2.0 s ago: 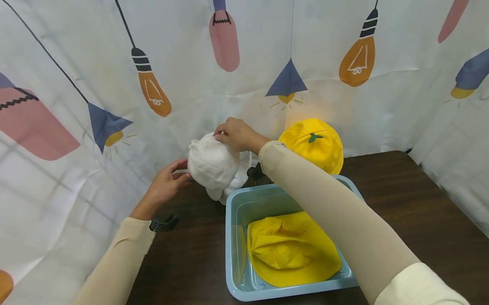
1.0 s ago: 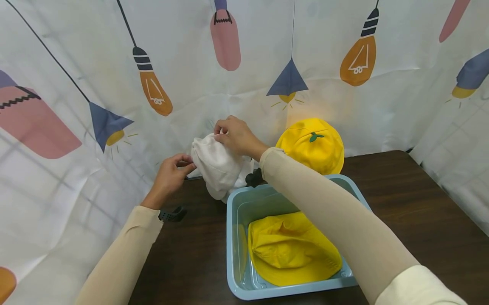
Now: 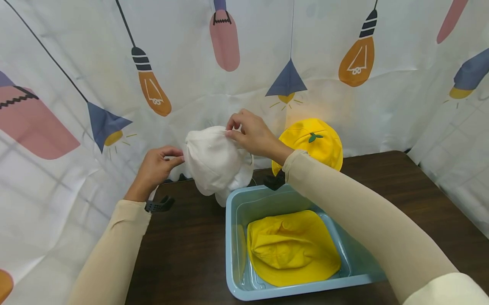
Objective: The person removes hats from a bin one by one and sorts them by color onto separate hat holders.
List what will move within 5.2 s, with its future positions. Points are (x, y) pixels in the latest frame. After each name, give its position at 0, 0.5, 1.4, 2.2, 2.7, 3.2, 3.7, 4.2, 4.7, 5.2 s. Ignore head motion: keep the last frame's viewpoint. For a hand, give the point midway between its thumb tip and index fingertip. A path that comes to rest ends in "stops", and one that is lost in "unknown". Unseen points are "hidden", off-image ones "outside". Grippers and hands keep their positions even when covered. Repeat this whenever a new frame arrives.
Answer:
white cap: (214, 159) (220, 160) (222, 164) (223, 166) (222, 164) (229, 162) stops
left hand: (176, 157) (181, 159) (187, 165) (190, 169) (186, 166) (178, 152) (203, 163) (245, 194) (274, 224) (276, 244)
right hand: (219, 133) (227, 144) (226, 151) (227, 153) (226, 152) (236, 139) (280, 133) (319, 147) (351, 154) (354, 178)

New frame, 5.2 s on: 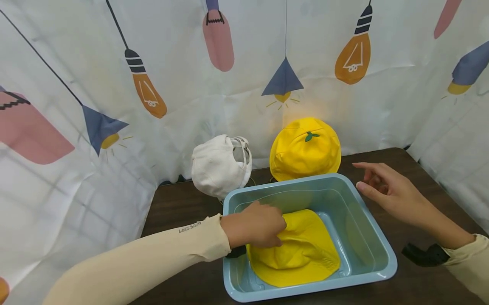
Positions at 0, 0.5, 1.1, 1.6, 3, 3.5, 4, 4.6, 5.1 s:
plain yellow bucket hat: (292, 248) (292, 248) (292, 247) (292, 248) (294, 231) (296, 208) (292, 170) (288, 114) (302, 87)
left hand: (274, 245) (268, 246) (265, 246) (265, 241) (275, 201) (271, 171) (261, 130) (257, 70) (268, 45)
right hand: (350, 177) (347, 190) stops

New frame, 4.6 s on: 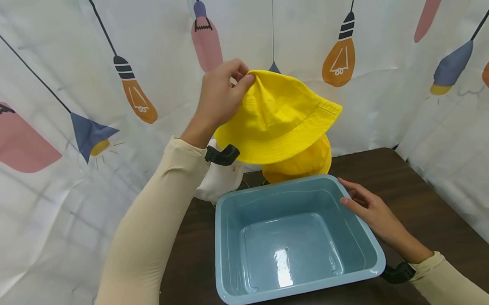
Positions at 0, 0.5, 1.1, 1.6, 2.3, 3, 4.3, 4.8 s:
plain yellow bucket hat: (275, 117) (288, 91) (305, 138) (306, 146) (305, 145) (303, 145) (295, 146) (295, 147)
left hand: (244, 74) (254, 50) (288, 103) (288, 128) (291, 144) (278, 132) (275, 126) (274, 138)
right hand: (337, 191) (337, 191) (336, 190) (337, 191) (337, 191) (341, 158) (322, 147) (320, 154)

